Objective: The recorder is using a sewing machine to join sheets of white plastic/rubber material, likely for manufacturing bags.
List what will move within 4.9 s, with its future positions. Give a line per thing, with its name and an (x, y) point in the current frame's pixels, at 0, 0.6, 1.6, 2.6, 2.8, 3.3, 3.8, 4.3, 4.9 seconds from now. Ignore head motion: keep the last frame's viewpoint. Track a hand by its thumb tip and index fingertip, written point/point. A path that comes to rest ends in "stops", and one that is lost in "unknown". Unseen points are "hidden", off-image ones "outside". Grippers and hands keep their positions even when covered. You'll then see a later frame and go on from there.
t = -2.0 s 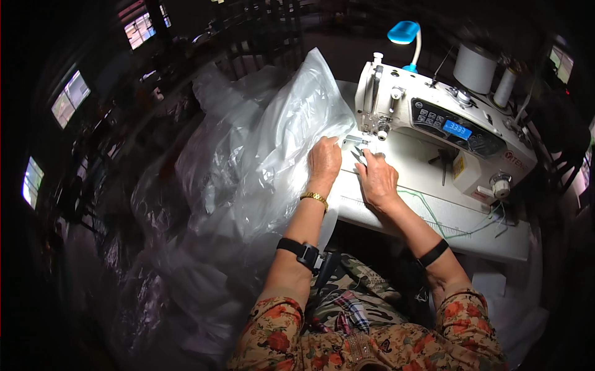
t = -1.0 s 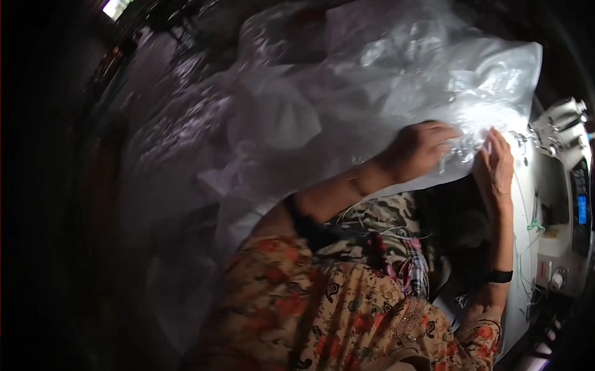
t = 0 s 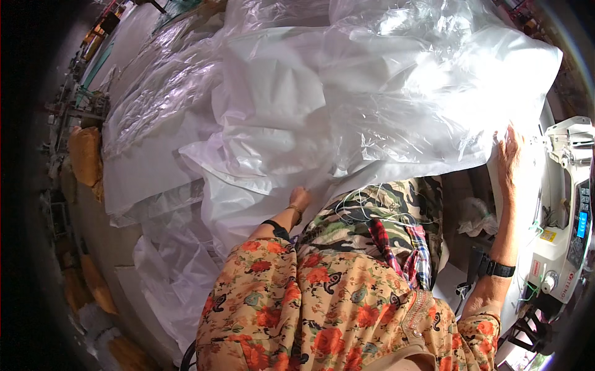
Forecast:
white woven bag with clear plastic liner: (372, 107) (371, 93) (235, 47) (378, 138) (352, 134) (270, 121) (327, 153) (340, 125) (428, 224)
left hand: (315, 190)/(306, 194) (243, 161)/(256, 134) (186, 5)/(200, 1) unknown
right hand: (496, 135)/(510, 122) (483, 99)/(477, 100) (452, 92)/(422, 99) (477, 2)/(462, 11) outside (354, 121)/(348, 118) (361, 59)/(360, 58) (450, 120)/(444, 97) (472, 175)/(471, 131)

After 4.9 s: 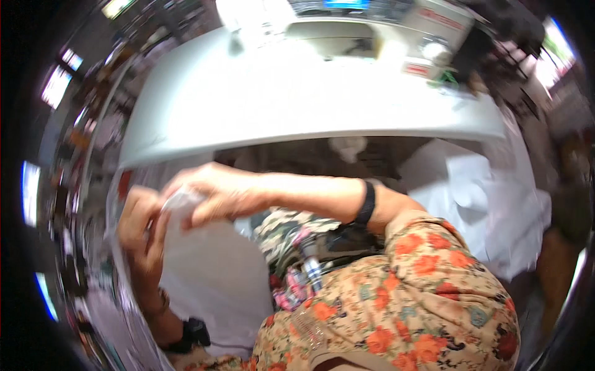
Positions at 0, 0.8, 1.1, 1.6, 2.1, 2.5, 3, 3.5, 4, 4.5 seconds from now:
white woven bag with clear plastic liner: (212, 274) (273, 223) (271, 222) (263, 232) (284, 244) (198, 239) (197, 237) (204, 228) (204, 238) (186, 252)
white woven plastic sheet: (474, 204) (474, 204) (484, 220) (500, 220) (521, 170) (497, 158) (497, 168) (507, 164) (488, 172) (470, 153)
left hand: (164, 210)/(160, 210) (269, 173)/(255, 171) (274, 171)/(261, 168) (248, 176)/(240, 176) (290, 189)/(291, 180) (357, 166)/(374, 120) (389, 164)/(386, 163) (375, 166)/(381, 165) (393, 169)/(393, 168) (365, 270)/(387, 265)
right hand: (189, 229)/(173, 209) (475, 237)/(462, 227) (511, 249)/(500, 250) (582, 220)/(577, 206) (484, 184)/(465, 168) (434, 162)/(405, 162) (457, 165)/(434, 162) (455, 209)/(437, 200) (371, 274)/(361, 247) (397, 189)/(402, 161)

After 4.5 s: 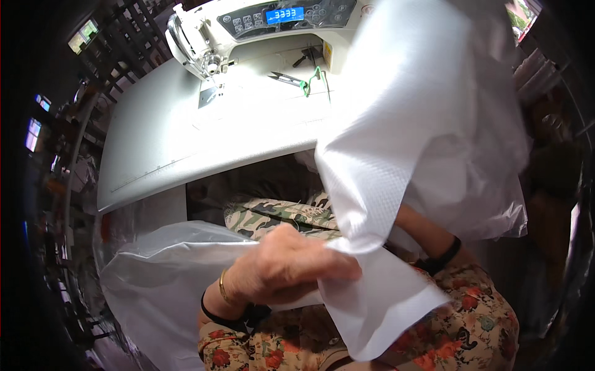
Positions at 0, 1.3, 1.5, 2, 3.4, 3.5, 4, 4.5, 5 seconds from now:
white woven bag with clear plastic liner: (167, 292) (153, 314) (150, 317) (173, 311) (189, 302) (190, 304) (198, 292) (189, 299) (186, 288)
white woven plastic sheet: (418, 139) (168, 203) (170, 208) (120, 178) (93, 222) (94, 225) (97, 224) (88, 213) (84, 207)
left hand: (334, 277)/(353, 269) (153, 165)/(153, 168) (160, 158)/(153, 153) (164, 226)/(149, 221) (187, 188)/(167, 187) (188, 188)/(171, 188) (196, 187)/(180, 192) (194, 211)/(165, 196) (172, 214)/(151, 204)
right hand: (359, 189)/(359, 161) (255, 166)/(234, 172) (239, 133)/(234, 130) (222, 74)/(216, 77) (197, 184)/(188, 191) (202, 183)/(193, 189) (232, 193)/(216, 180) (222, 164)/(229, 171) (247, 131)/(254, 148)

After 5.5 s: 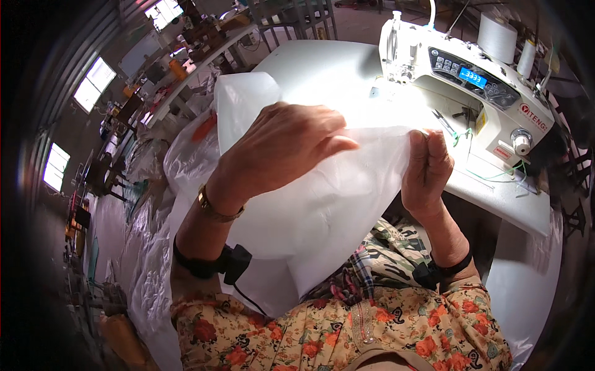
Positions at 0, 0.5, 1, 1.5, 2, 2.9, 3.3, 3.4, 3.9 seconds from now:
white woven bag with clear plastic liner: (302, 218) (302, 207) (271, 177) (339, 219) (356, 211) (348, 215) (342, 221) stops
white woven plastic sheet: (246, 107) (256, 90) (289, 87) (307, 86) (329, 83) (338, 86) (329, 87) stops
left hand: (351, 146)/(347, 121) (359, 131)/(336, 120) (282, 29)/(289, 20) (345, 106)/(324, 115) (365, 126)/(337, 136) (349, 125)/(320, 141) (339, 126)/(331, 136) (337, 127)/(332, 137) (341, 123)/(325, 144)
right hand: (416, 136)/(409, 140) (379, 118)/(373, 103) (310, 213)/(299, 215) (411, 194)/(416, 194) (404, 176)/(414, 164) (388, 201)/(389, 192) (380, 209)/(379, 194) (379, 211)/(378, 196) (384, 186)/(375, 178)

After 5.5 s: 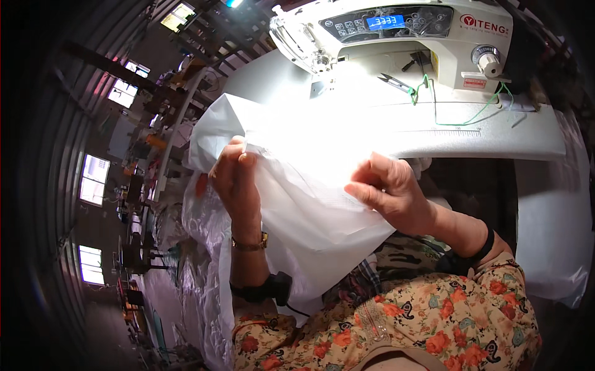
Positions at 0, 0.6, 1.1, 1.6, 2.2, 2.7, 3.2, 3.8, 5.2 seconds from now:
white woven bag with clear plastic liner: (302, 237) (308, 228) (309, 227) (319, 234) (317, 238) (319, 238) (318, 239) (323, 234) (313, 240)
white woven plastic sheet: (232, 125) (240, 123) (240, 126) (239, 143) (234, 145) (236, 146) (236, 144) (238, 145) (234, 154)
left hand: (247, 149)/(249, 156) (223, 155)/(229, 153) (215, 158)/(217, 160) (274, 170)/(265, 169) (267, 167)/(262, 170) (266, 175)/(260, 173) (281, 184)/(270, 182) (277, 180)/(272, 173) (341, 123)/(341, 135)
right hand: (349, 191)/(357, 192) (375, 201)/(373, 211) (388, 186)/(406, 184) (370, 169)/(384, 150) (351, 168)/(364, 168) (358, 186)/(360, 194) (345, 190)/(342, 173) (365, 147)/(361, 129) (361, 145)/(357, 125)

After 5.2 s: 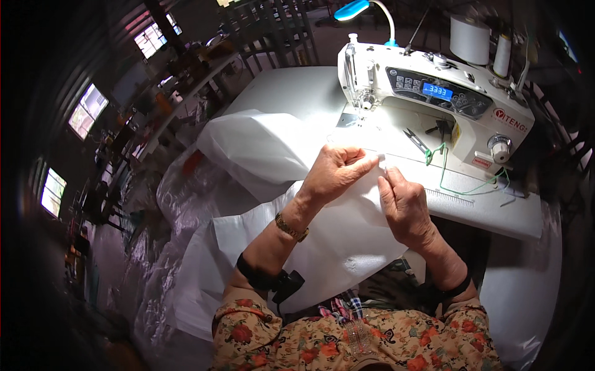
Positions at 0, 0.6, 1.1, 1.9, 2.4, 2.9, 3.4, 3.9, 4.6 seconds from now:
white woven bag with clear plastic liner: (311, 255) (313, 253) (318, 242) (322, 241) (313, 227) (319, 218) (322, 218) (314, 226) (318, 212)
left hand: (375, 161)/(369, 170) (388, 152)/(379, 158) (390, 137)/(384, 132) (386, 134)/(381, 135) (363, 126)/(361, 117) (361, 137)/(353, 142) (361, 130)/(353, 131) (354, 157)/(358, 138) (354, 144)/(355, 136)
right hand: (382, 185)/(383, 167) (391, 186)/(394, 164) (402, 186)/(415, 162) (388, 167)/(394, 137) (363, 197)/(349, 189) (373, 151)/(371, 144) (368, 151)/(365, 142) (361, 149)/(363, 135) (363, 140)/(365, 133)

